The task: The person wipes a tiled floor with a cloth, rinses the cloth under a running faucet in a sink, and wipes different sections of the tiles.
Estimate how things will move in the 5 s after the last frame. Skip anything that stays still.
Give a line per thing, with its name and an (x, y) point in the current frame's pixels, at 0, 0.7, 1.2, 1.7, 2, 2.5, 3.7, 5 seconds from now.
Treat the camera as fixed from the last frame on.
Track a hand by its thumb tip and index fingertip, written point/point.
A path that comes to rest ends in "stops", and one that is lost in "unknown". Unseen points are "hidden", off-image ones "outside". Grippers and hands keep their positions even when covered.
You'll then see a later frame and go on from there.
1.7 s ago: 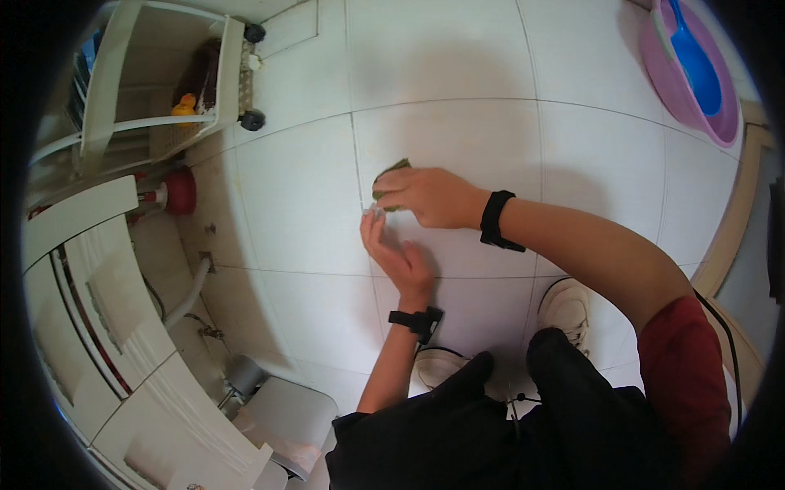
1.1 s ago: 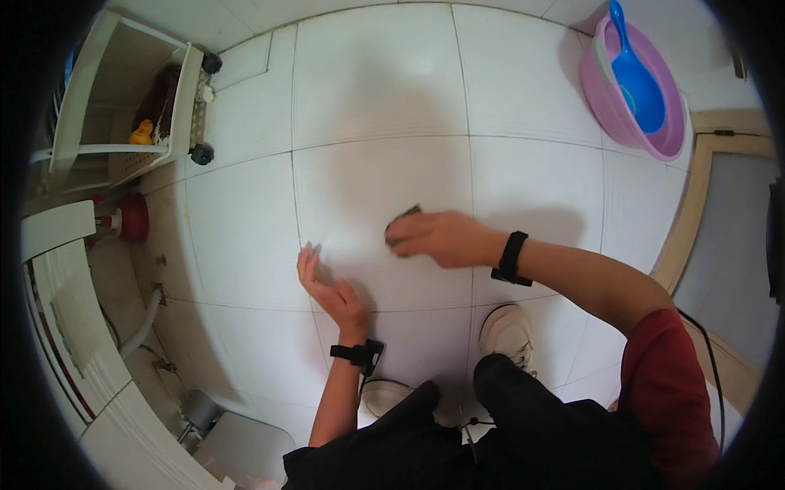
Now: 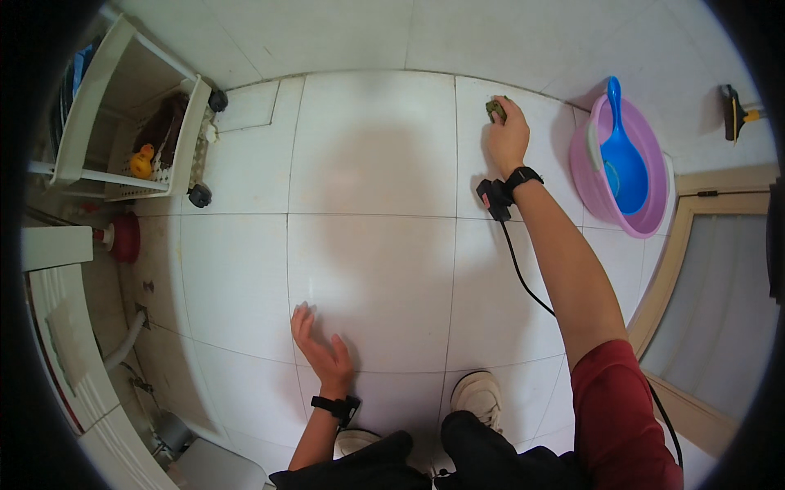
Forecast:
olive green cloth: (495, 110) (406, 163) (403, 166) (359, 112) (305, 260) (306, 112) (272, 135) (227, 260)
left hand: (335, 334)/(312, 314) (338, 331)/(314, 312) (335, 332)/(310, 314) (346, 330)/(319, 310) (346, 332)/(320, 312) (358, 328)/(327, 310) (357, 327)/(325, 309) (279, 355)/(251, 349)
right hand: (499, 113)/(498, 98) (411, 177)/(398, 160) (417, 182)/(400, 165) (365, 129)/(351, 112) (325, 277)/(295, 273) (315, 120)/(298, 109) (283, 139)/(266, 130) (238, 267)/(226, 267)

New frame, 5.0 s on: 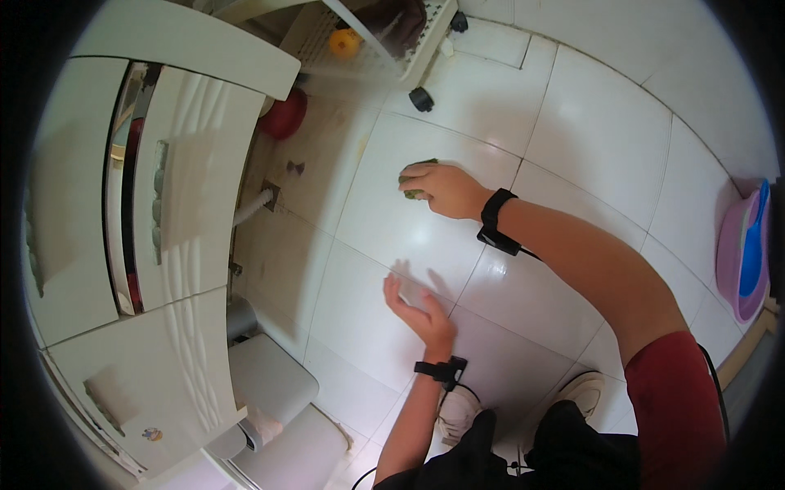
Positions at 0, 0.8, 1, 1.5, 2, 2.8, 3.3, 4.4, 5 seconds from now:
olive green cloth: (418, 179) (464, 215) (405, 219) (414, 248) (373, 264) (481, 228) (512, 205) (533, 258) (531, 250)
left hand: (434, 292)/(406, 276) (409, 297)/(382, 285) (408, 298)/(380, 285) (405, 299)/(378, 288) (398, 306)/(368, 293) (400, 304)/(374, 287) stops
right hand: (429, 190)/(414, 185) (484, 236)/(460, 233) (419, 233)/(402, 233) (426, 270)/(412, 278) (391, 272)/(374, 275) (501, 233)/(478, 228) (523, 241)/(507, 238) (553, 278)/(529, 273) (542, 263)/(526, 257)

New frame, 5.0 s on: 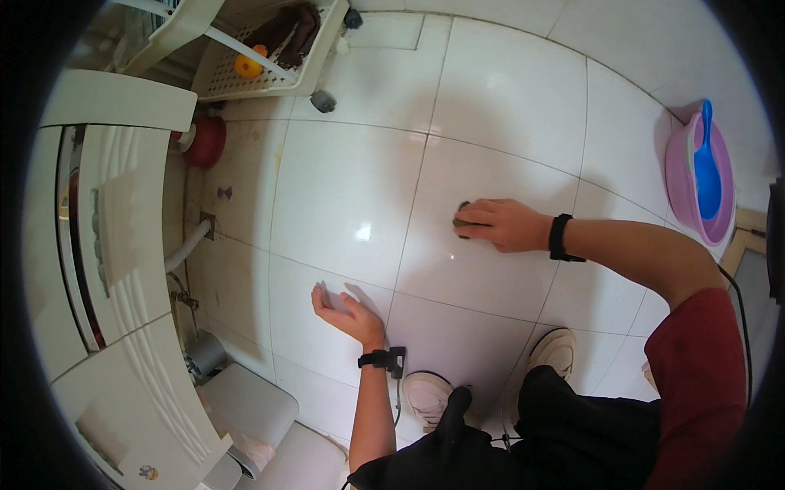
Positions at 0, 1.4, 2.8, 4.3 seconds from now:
olive green cloth: (462, 219) (517, 255) (611, 294) (475, 299)
left hand: (342, 296)/(317, 287) (342, 292)/(321, 282) (336, 298)/(315, 290) (460, 288)/(472, 284)
right hand: (477, 230)/(458, 227) (537, 263)/(522, 254) (603, 299)/(604, 283) (626, 264)/(617, 252)

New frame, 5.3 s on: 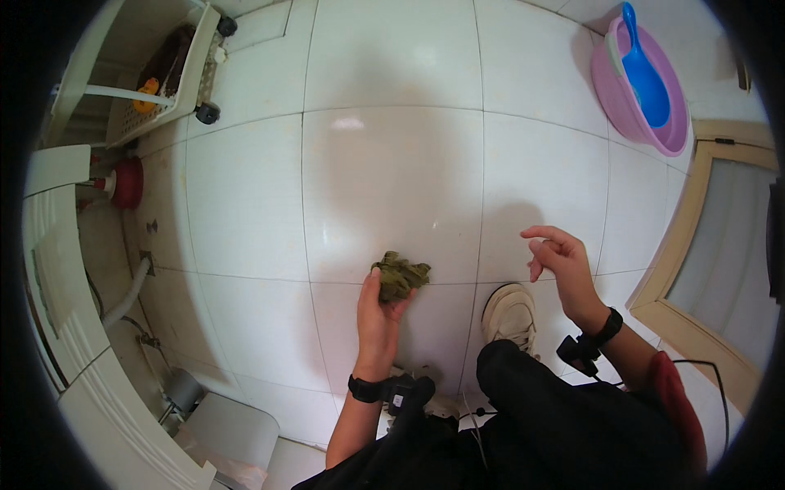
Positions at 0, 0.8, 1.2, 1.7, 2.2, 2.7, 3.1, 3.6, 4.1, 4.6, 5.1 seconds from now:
olive green cloth: (400, 277) (431, 270) (422, 273) (461, 285) (474, 273) (525, 169) (587, 114) hidden hidden hidden hidden
left hand: (375, 270)/(392, 264) (434, 279)/(417, 256) (413, 271)/(417, 256) (449, 283)/(452, 266) (467, 291)/(454, 260) (395, 287)/(378, 257) outside unknown
right hand: (529, 249)/(517, 239) (477, 281)/(447, 284) (484, 269)/(469, 258) (470, 285)/(467, 258) (470, 280)/(470, 249) (522, 180)/(537, 146) (604, 128)/(598, 39) unknown

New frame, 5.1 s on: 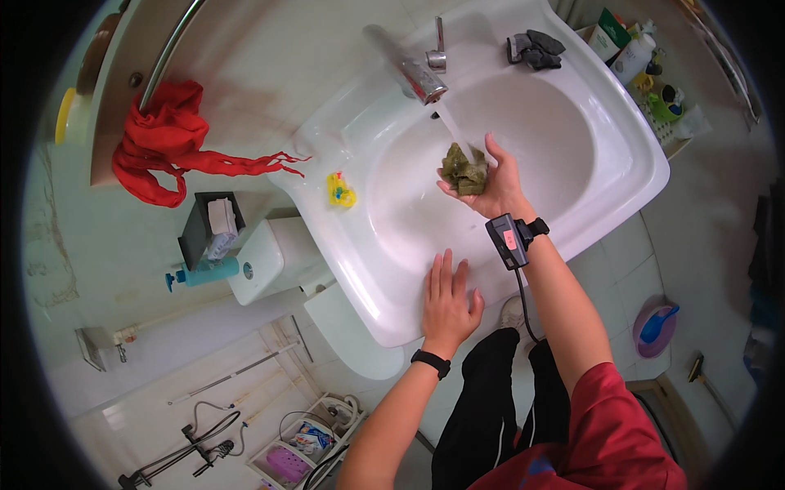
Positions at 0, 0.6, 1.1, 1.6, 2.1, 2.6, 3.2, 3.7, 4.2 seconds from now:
olive green cloth: (464, 169) (461, 170) (455, 164) (488, 158) (462, 177) (466, 173) (459, 163) (469, 158) (472, 161)
right hand: (490, 131)/(453, 148) (471, 145)/(454, 149) (468, 133)/(456, 140) (499, 137)/(484, 151) (476, 155)/(461, 159) (470, 145)/(461, 151) (471, 136)/(455, 141) (487, 136)/(471, 151) (490, 136)/(472, 137)

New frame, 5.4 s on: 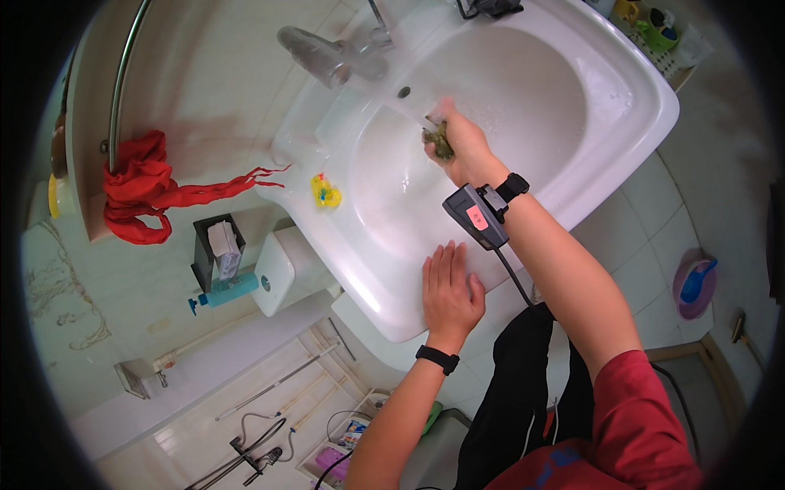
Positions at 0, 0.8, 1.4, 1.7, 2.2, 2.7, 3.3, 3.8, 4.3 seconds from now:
olive green cloth: (438, 140) (439, 143) (443, 133) (448, 162) (466, 146) (428, 135) (455, 148) (390, 202) hidden
right hand: (441, 97)/(428, 116) (453, 112)/(440, 123) (442, 90)/(428, 109) (442, 127)/(440, 140) (469, 125)/(458, 139) (430, 100)/(409, 107) (456, 123)/(448, 137) (393, 193)/(400, 205) (431, 229)/(432, 223)

